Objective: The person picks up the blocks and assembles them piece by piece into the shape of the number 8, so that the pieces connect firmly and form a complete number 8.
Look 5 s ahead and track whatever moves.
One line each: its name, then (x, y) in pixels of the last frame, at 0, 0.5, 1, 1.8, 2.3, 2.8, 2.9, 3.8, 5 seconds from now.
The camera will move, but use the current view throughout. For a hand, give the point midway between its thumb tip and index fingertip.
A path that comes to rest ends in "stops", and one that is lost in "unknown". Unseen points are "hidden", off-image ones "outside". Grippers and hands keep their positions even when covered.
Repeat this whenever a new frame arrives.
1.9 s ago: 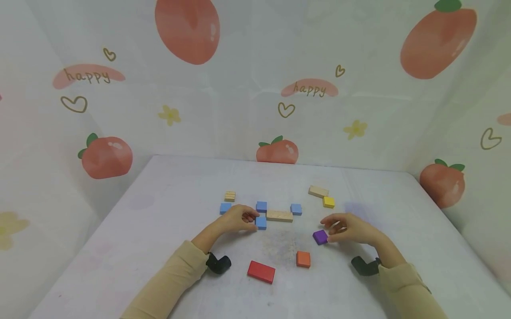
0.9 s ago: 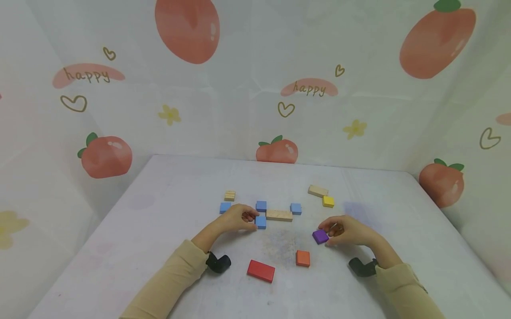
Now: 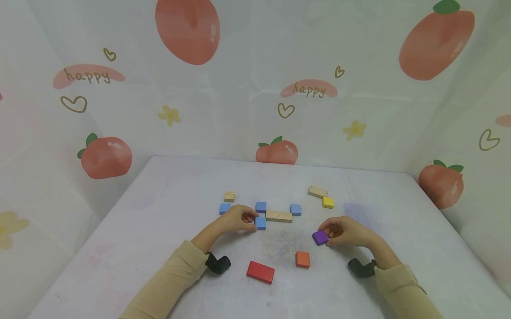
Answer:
purple square block: (320, 237) (320, 237) (318, 236) (311, 232) (308, 229) (305, 227) (304, 227) (300, 224) (298, 226)
right hand: (323, 241) (322, 240) (321, 238) (314, 236) (310, 234) (307, 230) (307, 229) (302, 228) (300, 229)

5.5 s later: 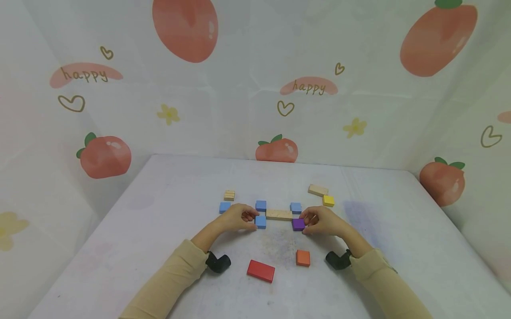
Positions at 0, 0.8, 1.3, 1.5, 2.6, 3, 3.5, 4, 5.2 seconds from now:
right hand: (301, 228) (301, 228) (301, 229) (301, 228) (301, 228) (305, 227) (310, 231) (309, 245) (305, 262)

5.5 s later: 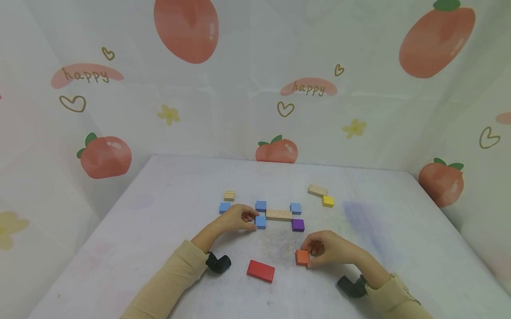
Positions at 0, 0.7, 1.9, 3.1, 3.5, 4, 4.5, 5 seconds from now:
orange square block: (302, 257) (301, 250) (298, 238) stops
left hand: (255, 224) (255, 224) (255, 224) (255, 224) (255, 225) (255, 223) (249, 215) (226, 203)
right hand: (305, 262) (304, 254) (300, 242) stops

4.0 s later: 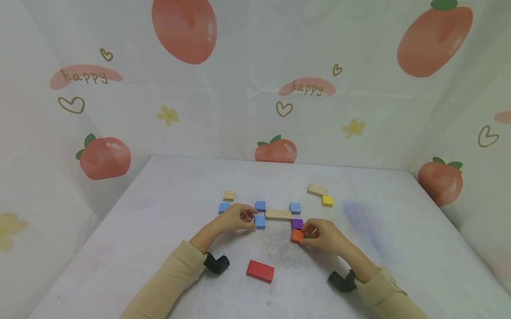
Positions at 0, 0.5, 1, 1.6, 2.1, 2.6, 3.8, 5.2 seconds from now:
blue square block: (224, 208) (224, 208) (224, 208) (224, 208) (225, 208) (227, 208) (251, 227) (261, 235)
left hand: (254, 223) (248, 215) (225, 203) (218, 209) (217, 209) (219, 210) (244, 232) (255, 239)

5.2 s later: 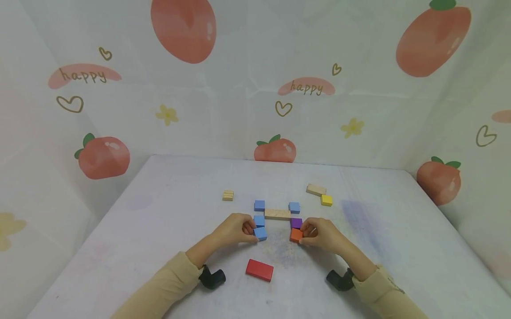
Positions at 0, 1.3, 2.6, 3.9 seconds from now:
left hand: (254, 238) (255, 237) (255, 235) (254, 260)

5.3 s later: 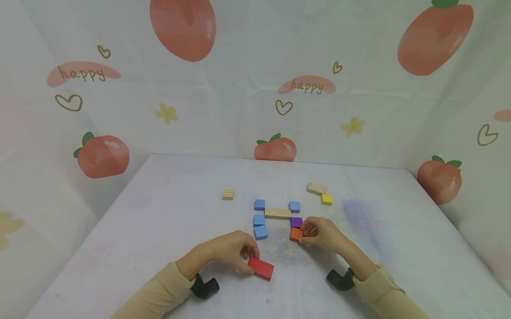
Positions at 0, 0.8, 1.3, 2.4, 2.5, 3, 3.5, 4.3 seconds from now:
red rectangular block: (260, 268) (272, 250) (277, 241) stops
left hand: (252, 270) (265, 252) (271, 245) (273, 244) (273, 244) (273, 244) (273, 246) (267, 237)

